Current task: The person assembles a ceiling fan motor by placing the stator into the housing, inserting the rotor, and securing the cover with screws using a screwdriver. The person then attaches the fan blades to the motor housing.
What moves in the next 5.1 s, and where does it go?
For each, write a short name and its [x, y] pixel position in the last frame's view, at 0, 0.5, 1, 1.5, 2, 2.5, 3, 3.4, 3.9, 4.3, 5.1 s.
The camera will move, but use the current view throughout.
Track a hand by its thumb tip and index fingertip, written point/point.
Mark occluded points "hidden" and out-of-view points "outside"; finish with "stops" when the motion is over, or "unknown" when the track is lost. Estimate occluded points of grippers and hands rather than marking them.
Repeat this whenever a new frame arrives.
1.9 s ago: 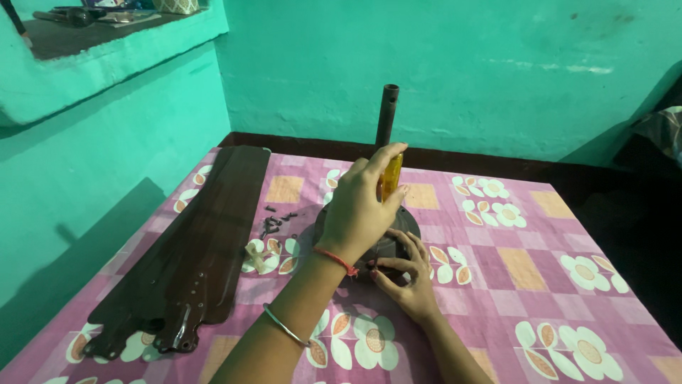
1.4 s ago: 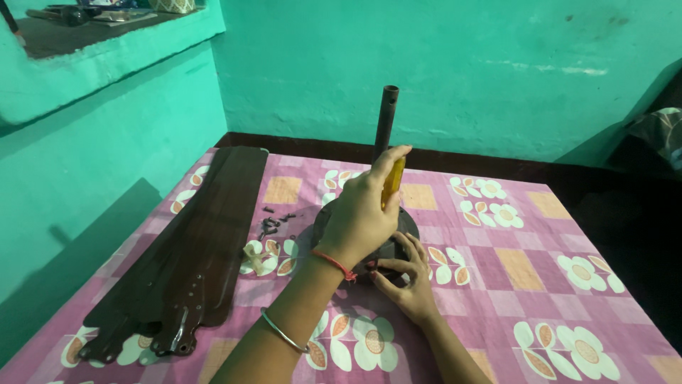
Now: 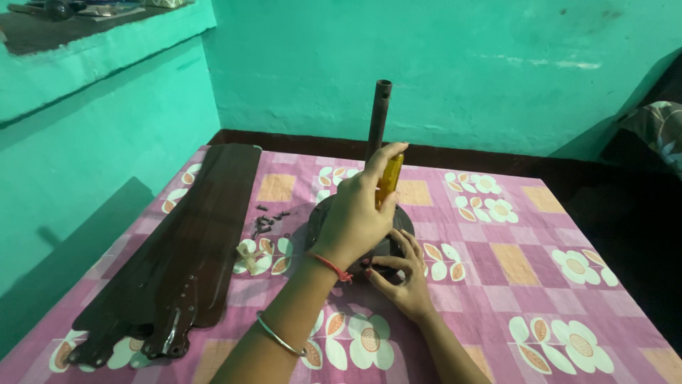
yellow-handled screwdriver: [385, 190] [384, 190] [386, 189] [381, 195] [380, 197] [387, 192] [373, 194] [367, 191] [342, 190] [290, 232] [285, 238]
left hand: [401, 190]/[403, 141] [401, 191]/[401, 142] [396, 195]/[393, 144] [393, 194]/[388, 141] [396, 196]/[393, 144] [399, 196]/[410, 144] [392, 201]/[386, 141] [390, 200]/[383, 140] [369, 195]/[347, 135] [308, 219]/[288, 200] [283, 223]/[284, 221]
right hand: [370, 276]/[370, 262] [369, 276]/[370, 262] [369, 275]/[372, 261] [372, 275]/[372, 261] [373, 275]/[373, 259] [370, 277]/[371, 261] [370, 277]/[370, 260] [367, 281]/[370, 262] [367, 280]/[370, 261] [366, 279]/[367, 259] [383, 262]/[384, 243]

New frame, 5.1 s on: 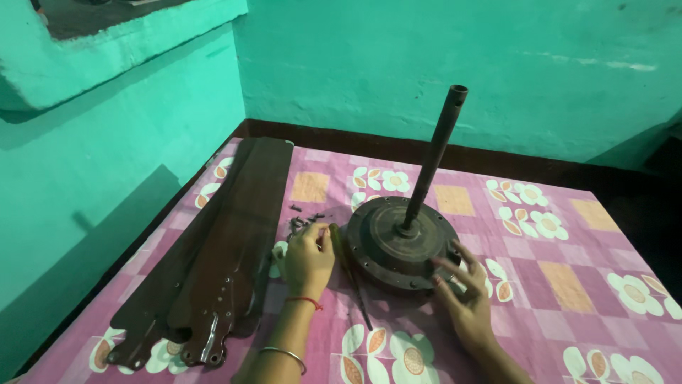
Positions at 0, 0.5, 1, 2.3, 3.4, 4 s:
left hand: [327, 231]/[328, 229] [355, 250]/[353, 245] [355, 243]/[357, 245] [363, 257]/[347, 249] [372, 264]/[356, 251] [369, 260]/[352, 243]
right hand: [434, 281]/[435, 261] [455, 248]/[445, 250] [457, 265]/[449, 270] [449, 269]/[439, 276] [447, 271]/[438, 282] [446, 272]/[440, 282]

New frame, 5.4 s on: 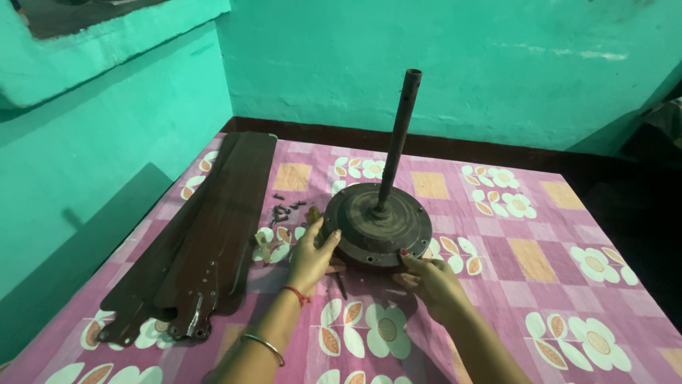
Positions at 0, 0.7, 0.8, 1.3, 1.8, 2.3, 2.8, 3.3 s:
small dark screw: hidden hidden hidden hidden hidden hidden [351, 224] [381, 253]
left hand: [339, 232]/[329, 215] [348, 239]/[329, 221] [346, 240]/[329, 226] [273, 191]/[271, 190] [274, 197]/[277, 195] [301, 221]/[296, 218] [350, 225]/[349, 221] [378, 251]/[378, 249]
right hand: [409, 257]/[404, 259] [418, 245]/[426, 239] [414, 241]/[435, 228] [366, 206]/[377, 192] [367, 210]/[371, 194] [366, 209]/[371, 194] [369, 205]/[383, 193] [403, 239]/[396, 214]

